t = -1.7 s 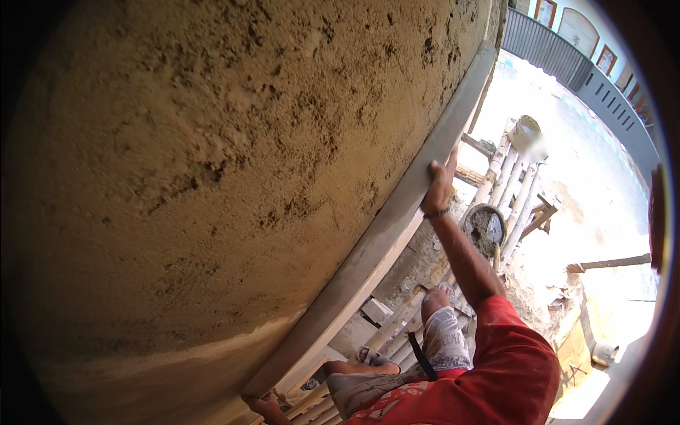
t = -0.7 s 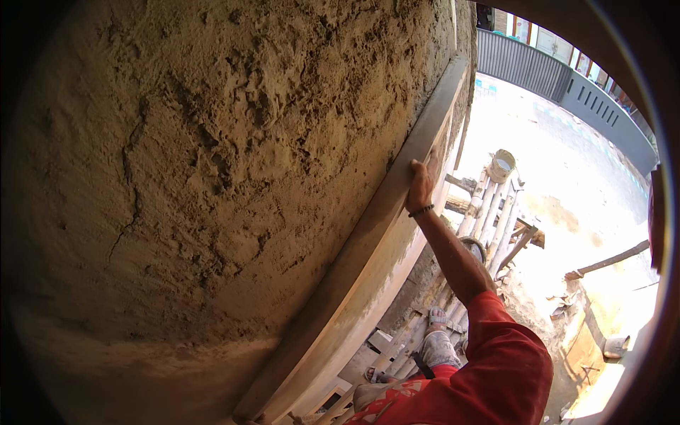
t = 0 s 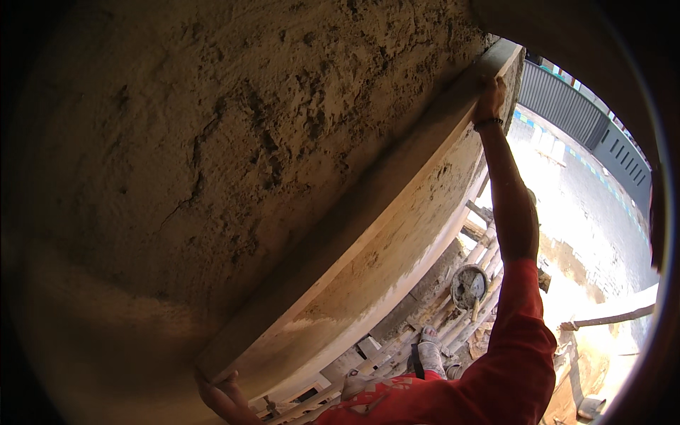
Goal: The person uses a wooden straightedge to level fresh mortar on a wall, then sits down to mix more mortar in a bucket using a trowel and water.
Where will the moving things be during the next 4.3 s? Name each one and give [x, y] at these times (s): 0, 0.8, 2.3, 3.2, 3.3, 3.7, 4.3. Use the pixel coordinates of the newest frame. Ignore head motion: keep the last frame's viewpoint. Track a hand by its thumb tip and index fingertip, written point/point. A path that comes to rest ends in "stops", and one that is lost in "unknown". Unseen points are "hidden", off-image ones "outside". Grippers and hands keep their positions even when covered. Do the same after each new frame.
long wooden straightedge: [359, 216] [329, 237] outside outside outside outside [193, 416]
left hand: [197, 371]/[199, 360] [175, 378]/[178, 366] unknown
right hand: [483, 77]/[493, 74] [487, 82]/[487, 80] [394, 331]/[387, 337] [384, 346]/[377, 346] [384, 347]/[378, 346] [395, 356]/[389, 350] [405, 350]/[398, 344]

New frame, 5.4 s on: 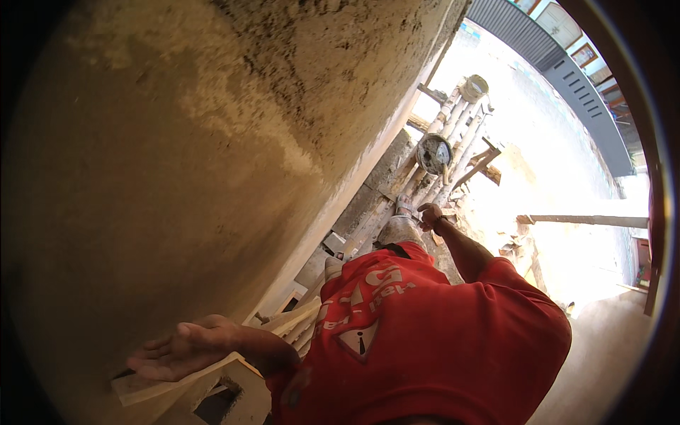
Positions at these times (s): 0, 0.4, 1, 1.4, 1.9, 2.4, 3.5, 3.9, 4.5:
left hand: [177, 322]/[134, 358] [132, 250]/[106, 296] [134, 264]/[104, 296] [132, 264]/[103, 298] [137, 262]/[110, 299] [141, 244]/[109, 285] [156, 246]/[123, 279] [399, 168]/[389, 152] [345, 250]/[341, 252]
right hand: [427, 215]/[419, 210] [466, 208]/[460, 209] [479, 194]/[472, 189] [478, 202]/[471, 197] [466, 211]/[462, 208] [452, 200]/[452, 198] [466, 177]/[460, 175] [475, 220]/[470, 216] [456, 227]/[450, 224]

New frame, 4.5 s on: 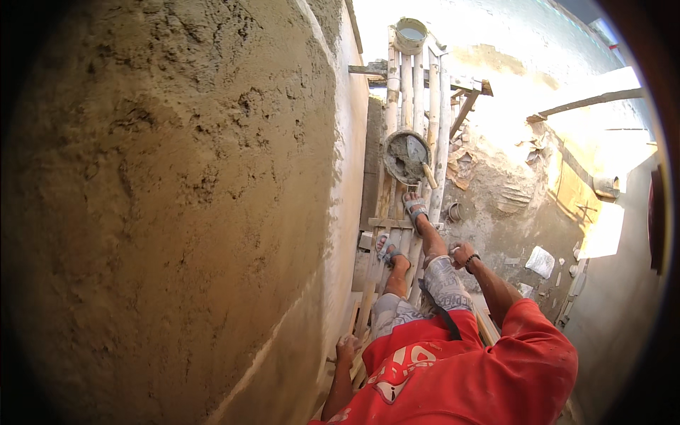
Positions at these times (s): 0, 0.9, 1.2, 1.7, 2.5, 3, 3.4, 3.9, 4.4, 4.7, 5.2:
wooden-handled trowel: [421, 159] [421, 159] [423, 162] [451, 178] [419, 152] [420, 176] [433, 179] [443, 203] [434, 187] [431, 188] [421, 192]
left hand: [351, 336]/[350, 334] [372, 369]/[372, 372] [367, 358]/[367, 361] [368, 352]/[367, 356] [377, 344]/[377, 347] [374, 342]/[373, 344] [374, 341]/[375, 342] [349, 309]/[348, 308] [392, 229]/[390, 226] [410, 253]/[408, 250] [413, 253]/[411, 252]
right hand: [457, 252]/[449, 249] [428, 175]/[435, 171] [435, 183]/[441, 179] [462, 194]/[467, 190] [444, 159]/[444, 157] [439, 171]/[439, 170] [455, 184]/[458, 179] [450, 219]/[455, 214] [432, 202]/[438, 196] [433, 203]/[437, 196] [419, 210]/[424, 206]

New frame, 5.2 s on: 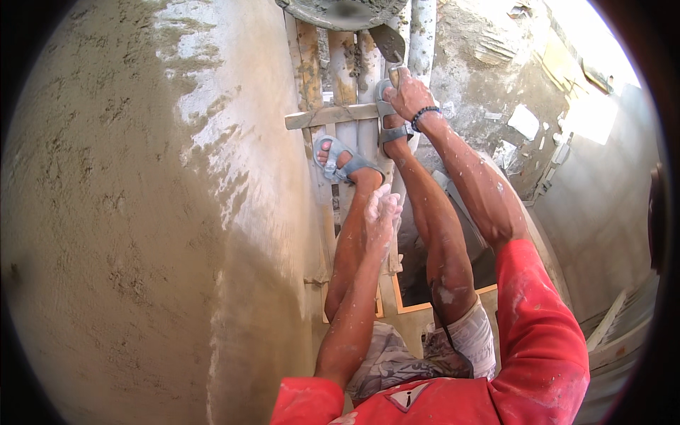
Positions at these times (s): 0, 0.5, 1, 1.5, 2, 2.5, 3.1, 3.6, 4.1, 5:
wooden-handled trowel: [391, 52] [363, 63] [347, 77] [394, 59] [514, 84] outside [427, 23] outside outside hidden
dark mortar bucket: [342, 6] [342, 6] [342, 6] [342, 6] [342, 6] outside outside outside outside outside
left hand: [392, 198]/[387, 187] [385, 195]/[384, 185] [378, 190]/[380, 180] [378, 181]/[387, 182] [317, 106]/[301, 93] outside outside outside [272, 9]/[266, 4] outside
right hand: [390, 89]/[399, 79] [343, 103]/[363, 91] [336, 107]/[355, 96] [393, 97]/[407, 82] [502, 120]/[508, 113] [429, 45]/[437, 29] [427, 73]/[433, 59] [360, 48]/[372, 27] outside outside

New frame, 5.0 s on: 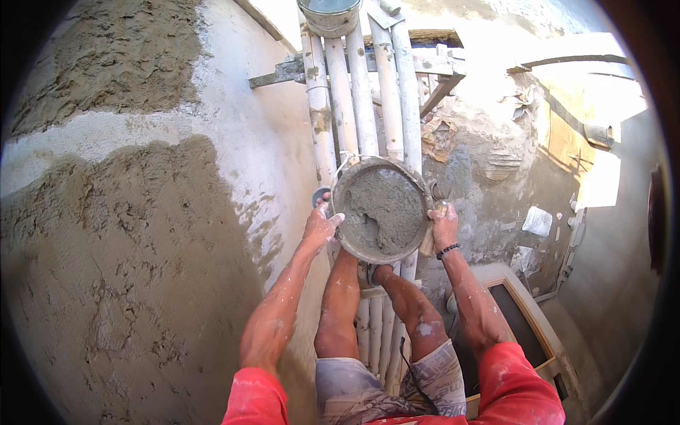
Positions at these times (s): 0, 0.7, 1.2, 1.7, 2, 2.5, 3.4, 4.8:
wooden-handled trowel: [453, 183] [396, 32] [374, 33] [348, 63] [359, 66] stops
dark mortar bucket: [380, 209] [346, 79] [341, 73] stops
left hand: [340, 214]/[336, 206] [312, 101]/[310, 97] [313, 93]/[310, 89] stops
right hand: [433, 212]/[438, 207] [394, 61]/[400, 62] [413, 63]/[410, 51] [375, 60]/[373, 52] outside [355, 6]/[349, 10] [376, 7]/outside [388, 14]/outside

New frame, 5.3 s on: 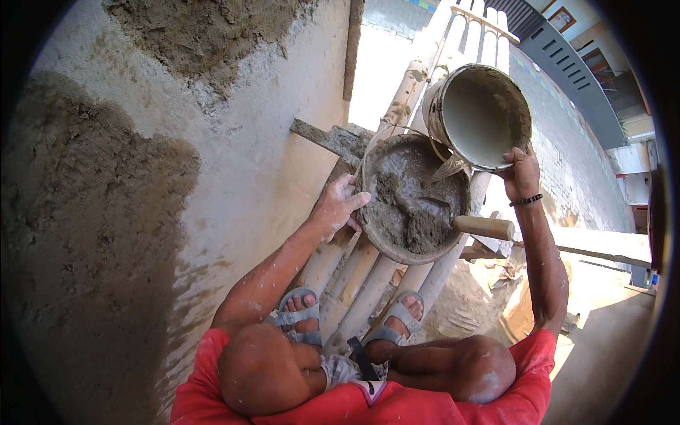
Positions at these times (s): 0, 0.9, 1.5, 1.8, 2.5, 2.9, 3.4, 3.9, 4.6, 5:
wooden-handled trowel: [454, 218] [454, 218] [422, 199] [432, 165] [420, 149] [434, 180] [432, 192] [431, 212] [432, 206] [433, 214]
pale water bucket: [480, 117] [448, 94] stops
left hand: [369, 194]/[364, 185] [366, 197]/[361, 187] [370, 194]/[366, 184] [371, 193]/[367, 182] [371, 192]/[365, 181] [371, 194]/[365, 181] [370, 192]/[367, 183] [363, 193]/[359, 181] [369, 202]/[356, 172] [366, 204]/[354, 172]
right hand: [507, 154]/[509, 132] [507, 138]/[503, 138] [427, 201]/[434, 196] [459, 162]/[468, 157] [448, 152]/[458, 148] [460, 167]/[466, 167] [444, 192]/[455, 197] [415, 215]/[429, 208] [446, 196]/[455, 199] [454, 209]/[463, 208]

